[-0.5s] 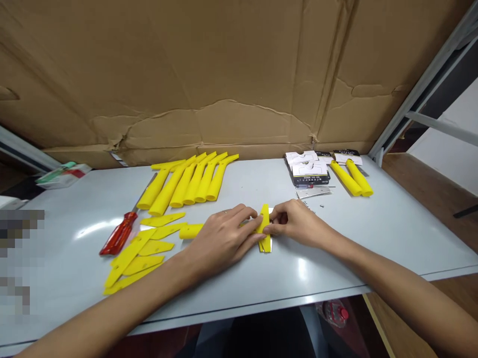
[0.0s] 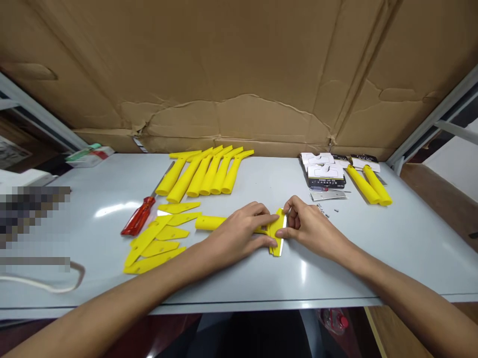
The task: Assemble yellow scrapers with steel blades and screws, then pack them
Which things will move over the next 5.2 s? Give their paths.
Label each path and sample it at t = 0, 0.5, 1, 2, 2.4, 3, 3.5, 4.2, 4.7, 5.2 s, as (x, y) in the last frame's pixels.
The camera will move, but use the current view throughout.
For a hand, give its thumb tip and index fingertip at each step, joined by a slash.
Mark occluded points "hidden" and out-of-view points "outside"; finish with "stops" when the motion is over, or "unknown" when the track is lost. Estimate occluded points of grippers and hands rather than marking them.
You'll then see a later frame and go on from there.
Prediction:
yellow scraper handle: (240, 227) (242, 231) (242, 219) (236, 223) (234, 223) (225, 218) (224, 226) (224, 228) (223, 227) (220, 222)
yellow cover plate: (278, 233) (278, 234) (284, 213) (273, 220) (271, 220) (265, 223) (272, 248) (269, 253) (270, 251) (269, 247)
steel scraper blade: (285, 229) (285, 236) (293, 211) (279, 225) (278, 220) (278, 235) (278, 248) (276, 254) (277, 253) hidden
left hand: (276, 244)/(280, 224) (278, 259)/(281, 210) (277, 226)/(277, 203) (265, 230)/(268, 221) (267, 228)/(266, 219) (256, 220)/(255, 221) (260, 252)/(264, 247) (259, 258)/(261, 251) (257, 252)/(261, 248) (254, 241)/(261, 237)
right hand: (277, 232)/(284, 216) (278, 234)/(280, 212) (276, 226)/(291, 197) (271, 223)/(279, 232) (269, 223)/(279, 229) (326, 196)/(331, 202) (325, 204)/(327, 207) (274, 228)/(270, 231) (273, 228)/(267, 230) (274, 228)/(261, 225)

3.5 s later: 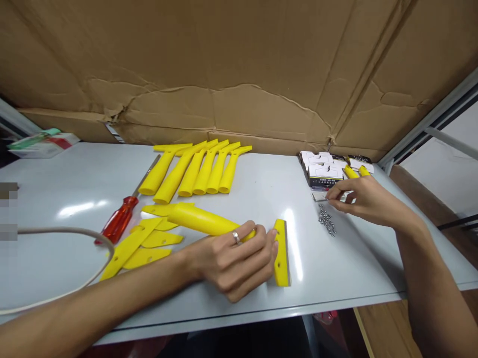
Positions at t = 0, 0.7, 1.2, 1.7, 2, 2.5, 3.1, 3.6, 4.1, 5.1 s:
yellow scraper handle: (228, 230) (228, 232) (227, 230) (224, 225) (218, 222) (227, 220) (233, 214) (233, 216) (232, 218) (224, 221)
yellow cover plate: (282, 253) (279, 258) (280, 256) (282, 252) (278, 241) (274, 216) (273, 207) (273, 208) (271, 210) (268, 212)
steel scraper blade: (288, 253) (286, 259) (288, 258) hidden hidden hidden (281, 205) (281, 205) (278, 209) (276, 211)
left hand: (270, 257)/(273, 252) (270, 265)/(270, 256) (268, 258)/(270, 252) (267, 247)/(270, 241) (263, 235)/(269, 230) (267, 224)/(268, 219) (265, 216)/(267, 215) (266, 217)/(265, 214) (265, 217)/(264, 213) (260, 219)/(260, 212)
right hand: (330, 205)/(332, 208) (285, 231)/(279, 235) (283, 231)/(277, 233) (284, 231)/(270, 228) (288, 235)/(265, 222) (280, 228)/(274, 229) (273, 227)/(270, 228) (274, 225)/(274, 229) (277, 222)/(278, 224) (321, 204)/(324, 207)

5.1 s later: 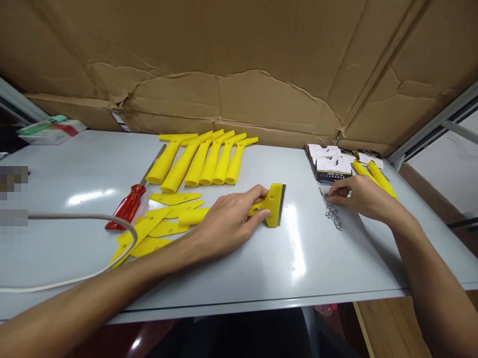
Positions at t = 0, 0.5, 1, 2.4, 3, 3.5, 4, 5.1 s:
yellow scraper handle: (230, 212) (229, 211) (230, 211) (230, 212) (229, 213) (229, 213) (241, 220) (240, 218)
yellow cover plate: (274, 204) (273, 202) (274, 201) (273, 201) (271, 203) (272, 204) (284, 213) (285, 254)
steel scraper blade: (282, 204) (280, 202) (282, 196) (280, 197) (279, 203) (278, 204) (293, 213) (293, 255)
small clear-handled screwdriver: hidden hidden hidden hidden hidden (330, 164) (316, 186) (304, 203)
left hand: (266, 211)/(266, 204) (264, 208)/(263, 199) (268, 206)/(267, 197) (272, 207)/(270, 199) (270, 207)/(268, 199) (271, 209)/(271, 202) (279, 225)/(274, 219) (277, 243)/(268, 248)
right hand: (328, 198)/(331, 202) (330, 191)/(334, 195) (282, 219)/(277, 218) (276, 216)/(272, 214) (344, 170)/(344, 173) (332, 167)/(321, 158) (326, 168)/(327, 160) (313, 186)/(313, 176)

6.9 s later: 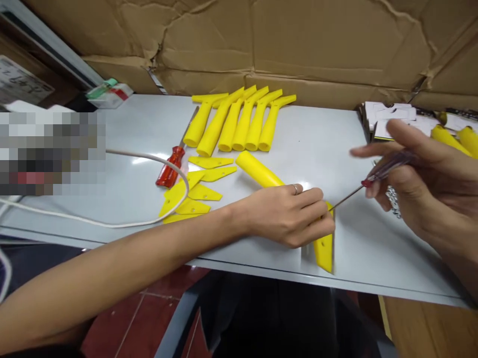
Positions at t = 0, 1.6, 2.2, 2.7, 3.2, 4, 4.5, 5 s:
yellow scraper handle: (278, 187) (275, 187) (275, 186) (276, 186) (275, 186) (274, 185) (279, 184) (287, 175)
small clear-handled screwdriver: hidden (371, 191) (359, 177) (362, 186) (361, 184) (367, 190) (370, 191) (378, 188)
left hand: (324, 221)/(315, 218) (321, 217)/(309, 219) (320, 216)/(307, 220) (321, 217)/(308, 220) (321, 216)/(306, 220) (321, 217)/(309, 221) (322, 218)/(315, 218) (320, 206)/(327, 197)

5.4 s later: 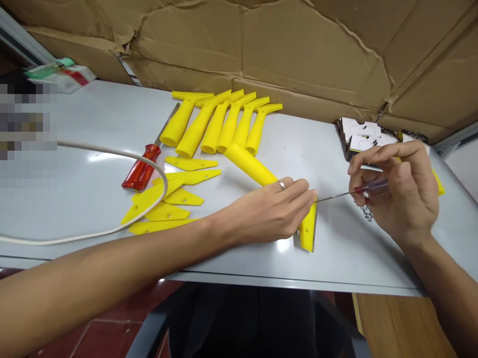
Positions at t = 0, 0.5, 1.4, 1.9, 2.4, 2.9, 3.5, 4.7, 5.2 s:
yellow scraper handle: (270, 181) (272, 183) (269, 185) (265, 182) (263, 182) (264, 184) (265, 186) (263, 188) (261, 194)
yellow cover plate: (308, 224) (310, 227) (310, 223) (308, 213) (308, 213) (312, 212) stops
steel scraper blade: (314, 225) (317, 227) (317, 223) (316, 214) (316, 214) (320, 213) stops
small clear-handled screwdriver: (358, 190) (351, 190) (410, 160) (396, 161) (385, 162) (351, 182) (344, 191) (349, 193) (397, 165)
left hand: (302, 207)/(308, 198) (302, 208)/(305, 200) (300, 205)/(305, 198) (296, 198)/(306, 184) (295, 198)/(307, 185) (294, 199)/(315, 186) (294, 197)/(313, 186) (299, 206)/(310, 202) (301, 222)/(308, 221)
right hand: (384, 168)/(376, 166) (365, 184)/(367, 148) (430, 137)/(437, 114) unknown

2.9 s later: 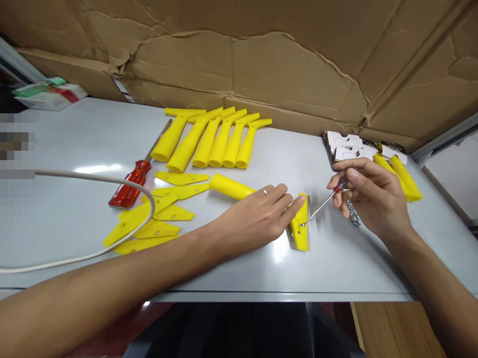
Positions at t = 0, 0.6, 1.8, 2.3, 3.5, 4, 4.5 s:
yellow scraper handle: (254, 197) (255, 199) (252, 201) (251, 207) (249, 209) (249, 211) (257, 206)
yellow cover plate: (300, 223) (301, 221) (302, 222) (303, 224) (299, 217) (300, 215) (304, 178)
steel scraper blade: (308, 223) (309, 221) (310, 222) (310, 224) (307, 217) (308, 215) (316, 174)
small clear-handled screwdriver: (333, 193) (328, 202) (332, 203) (374, 175) (376, 177) (374, 175) (371, 171)
left hand: (284, 210)/(302, 197) (283, 208)/(301, 197) (288, 217)/(298, 212) (290, 233)/(297, 231) (286, 234)/(294, 234) (288, 231)/(291, 227) (289, 193)/(302, 180)
right hand: (349, 173)/(338, 169) (343, 176)/(330, 174) (334, 189)/(332, 181) (387, 149)/(383, 156) (380, 155)/(375, 157) (391, 146)/(385, 153) (404, 148)/(387, 157)

